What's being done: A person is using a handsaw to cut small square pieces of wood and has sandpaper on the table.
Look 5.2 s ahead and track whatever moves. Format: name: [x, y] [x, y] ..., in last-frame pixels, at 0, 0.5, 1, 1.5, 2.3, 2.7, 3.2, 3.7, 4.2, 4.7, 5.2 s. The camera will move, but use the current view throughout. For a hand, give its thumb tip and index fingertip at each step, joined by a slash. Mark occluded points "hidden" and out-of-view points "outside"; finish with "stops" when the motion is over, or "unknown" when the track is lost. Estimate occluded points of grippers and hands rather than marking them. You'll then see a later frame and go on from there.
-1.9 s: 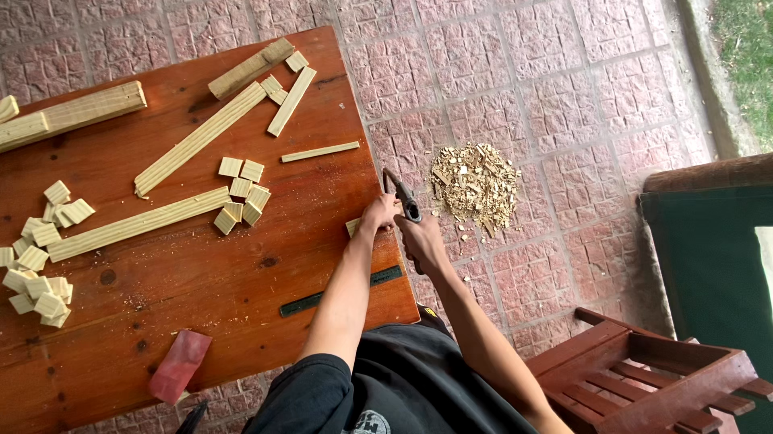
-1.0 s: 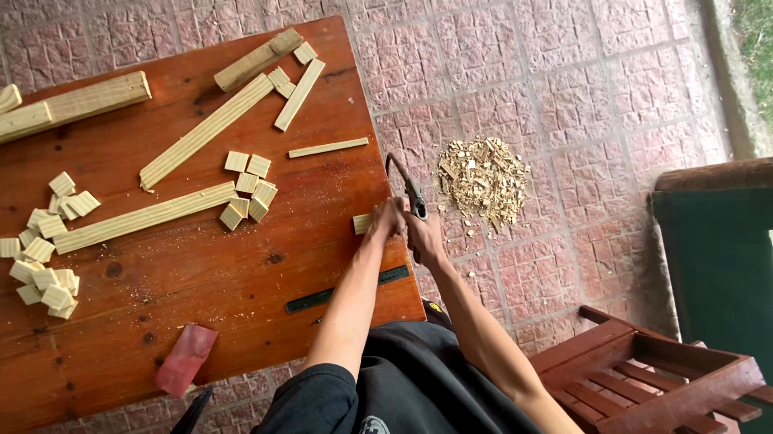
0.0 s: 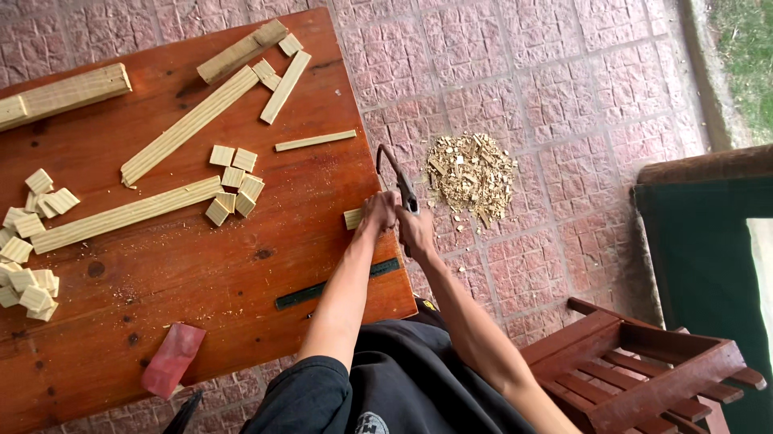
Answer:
metal hacksaw: [400, 183] [398, 183] [405, 187] [405, 189] [411, 195] [428, 197] [376, 181] [339, 204] [340, 198] [340, 183] [337, 184]
short wooden plank: [366, 216] [362, 218] [366, 221] [365, 221] [366, 218] [363, 218] [325, 256] [324, 259] [324, 259] [319, 261] [280, 279]
small square wood piece: hidden hidden hidden hidden hidden [399, 207] [358, 247] [273, 231] [217, 209] stops
left hand: [392, 208]/[398, 213] [396, 208]/[397, 213] [394, 208]/[401, 206] [398, 206]/[399, 214] [404, 203]/[401, 212] [396, 204]/[397, 211] [353, 243]/[356, 255] [269, 240]/[273, 237] [228, 231]/[208, 218] [303, 274]/[300, 259] [267, 295]/[261, 282]
right hand: [399, 208]/[402, 223] [397, 208]/[401, 223] [403, 215]/[408, 231] [403, 214]/[408, 231] [412, 217]/[419, 235] [431, 226]/[439, 245] [385, 256]/[397, 267] [363, 282]/[364, 277] [350, 281]/[365, 271] [355, 264]/[362, 253] [346, 284]/[346, 277]

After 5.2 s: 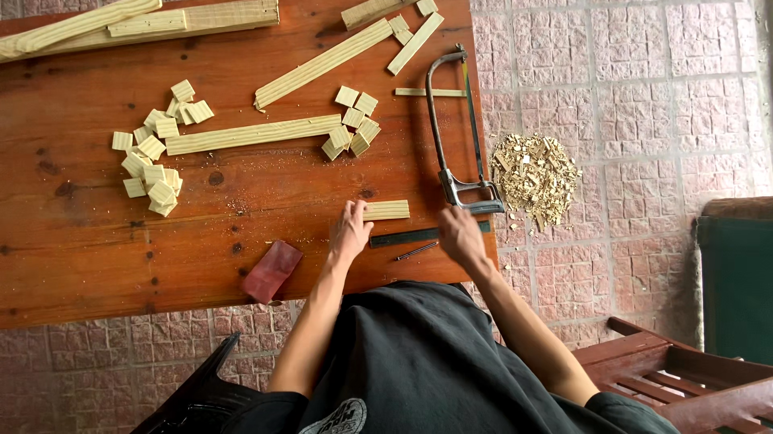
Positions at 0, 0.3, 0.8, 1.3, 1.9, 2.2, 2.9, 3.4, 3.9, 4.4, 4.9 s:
dark green ruler: [429, 234] [430, 234] [434, 229] [434, 216] [440, 217] [441, 217] [441, 227] stops
dark pen: [417, 252] [411, 247] [402, 237] [406, 218] [412, 217] [408, 218] [407, 222] [406, 223] [406, 224] [407, 224] [415, 217]
left hand: [369, 223]/[367, 210] [381, 250]/[376, 238] [387, 242]/[378, 232] [388, 221]/[380, 210] [380, 220]/[377, 203] [383, 218]/[373, 200] [384, 222]/[378, 204] [384, 222]/[380, 198] stops
right hand: [441, 229]/[443, 223] [416, 260]/[415, 253] [423, 247]/[418, 240] [419, 231]/[419, 209] [417, 226]/[420, 208] [411, 226]/[414, 211] [410, 233]/[414, 218] [409, 234]/[413, 220] [411, 234]/[415, 221] [410, 233]/[414, 219] [414, 198]/[410, 214]

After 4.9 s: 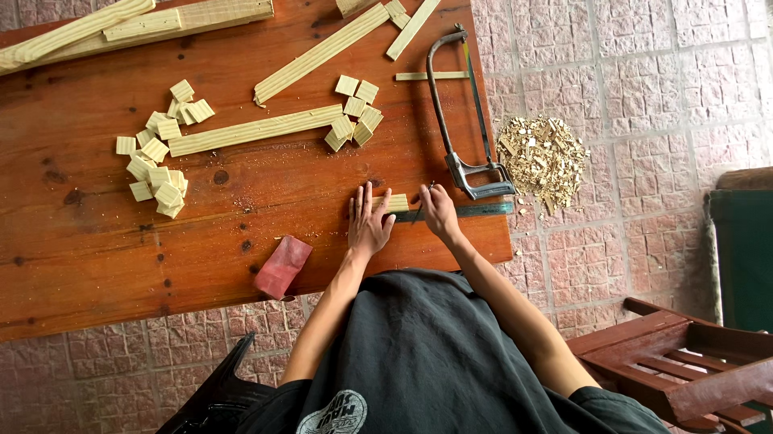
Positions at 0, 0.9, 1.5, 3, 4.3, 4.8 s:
right hand: [420, 184]/[416, 201] [401, 208]/[406, 202] [400, 208]/[404, 203] [409, 197]/[413, 192] [425, 222]/[424, 207] [420, 214]/[418, 203]

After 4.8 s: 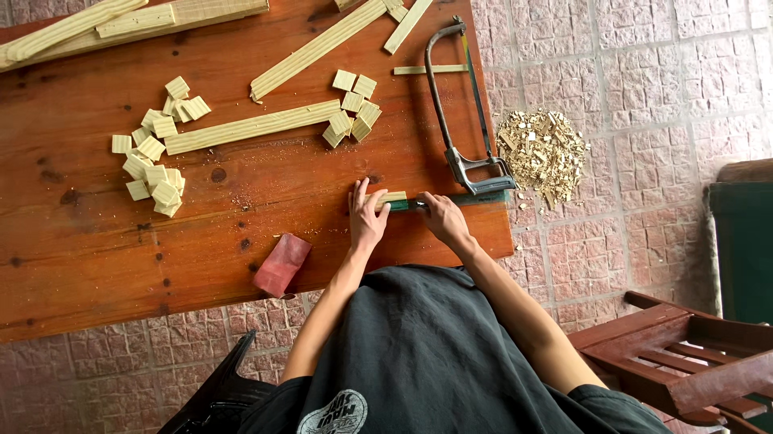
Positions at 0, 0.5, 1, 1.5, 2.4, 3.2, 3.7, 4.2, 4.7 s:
dark pen: [419, 203] [420, 201] [420, 201] [421, 201] [408, 186] [409, 188] [410, 187] [425, 176] [410, 219]
right hand: [418, 210]/[416, 198] [417, 207]/[418, 194] [418, 205]/[418, 192] [417, 204]/[418, 192] [397, 189]/[402, 184] [397, 190]/[402, 188] [398, 189]/[403, 186] [408, 183]/[410, 177] [427, 226]/[426, 212]

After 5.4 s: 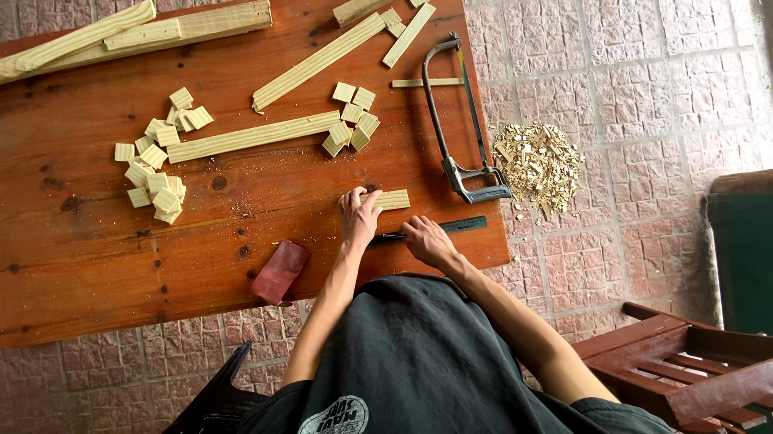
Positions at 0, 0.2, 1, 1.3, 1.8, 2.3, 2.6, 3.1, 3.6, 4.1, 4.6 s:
metal hacksaw: [458, 118] [458, 118] [458, 118] [458, 118] [458, 118] [458, 118] [458, 118] [458, 120] [527, 109] [560, 126] [549, 126]
short wooden plank: [385, 200] [386, 201] [386, 200] [387, 200] [387, 199] [387, 200] [390, 199] [413, 197] [466, 180] [498, 160] [499, 154]
left hand: [379, 207]/[379, 193] [379, 207]/[379, 192] [380, 207]/[380, 191] [380, 207]/[380, 192] [380, 207]/[381, 191] [381, 207]/[380, 192] [384, 205]/[384, 191] [407, 204]/[408, 189] [461, 187]/[460, 166] [493, 166]/[494, 142] [495, 163]/[490, 136]
right hand: [406, 242]/[406, 233] [410, 235]/[413, 228] [410, 242]/[414, 230] [412, 242]/[414, 230] [411, 242]/[414, 230] [410, 240]/[414, 227] [454, 202]/[454, 194] [476, 207]/[471, 191] [534, 152]/[538, 174] [575, 153]/[572, 174] [559, 152]/[563, 170]

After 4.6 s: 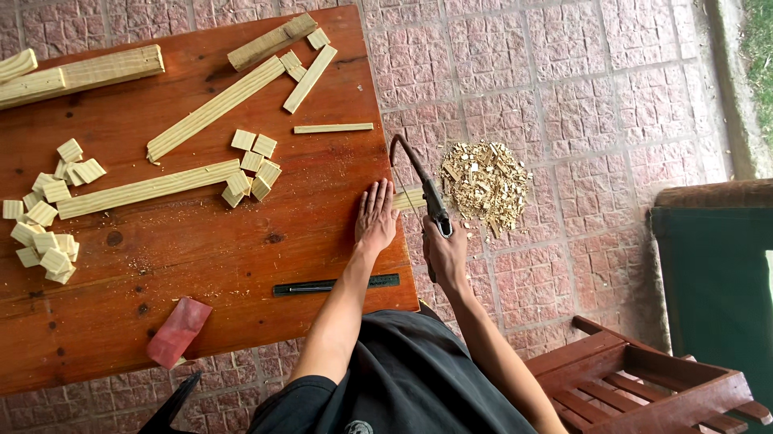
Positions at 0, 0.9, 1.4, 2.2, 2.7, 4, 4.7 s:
metal hacksaw: [420, 189] [410, 157] [411, 170] [412, 170] [411, 173] [406, 168] [417, 176]
right hand: [425, 220]/[427, 240] [411, 179]/[411, 189] [418, 189]/[415, 213] [415, 186]/[415, 202] [415, 194]/[414, 213] [407, 188]/[408, 199] [421, 193]/[421, 210]

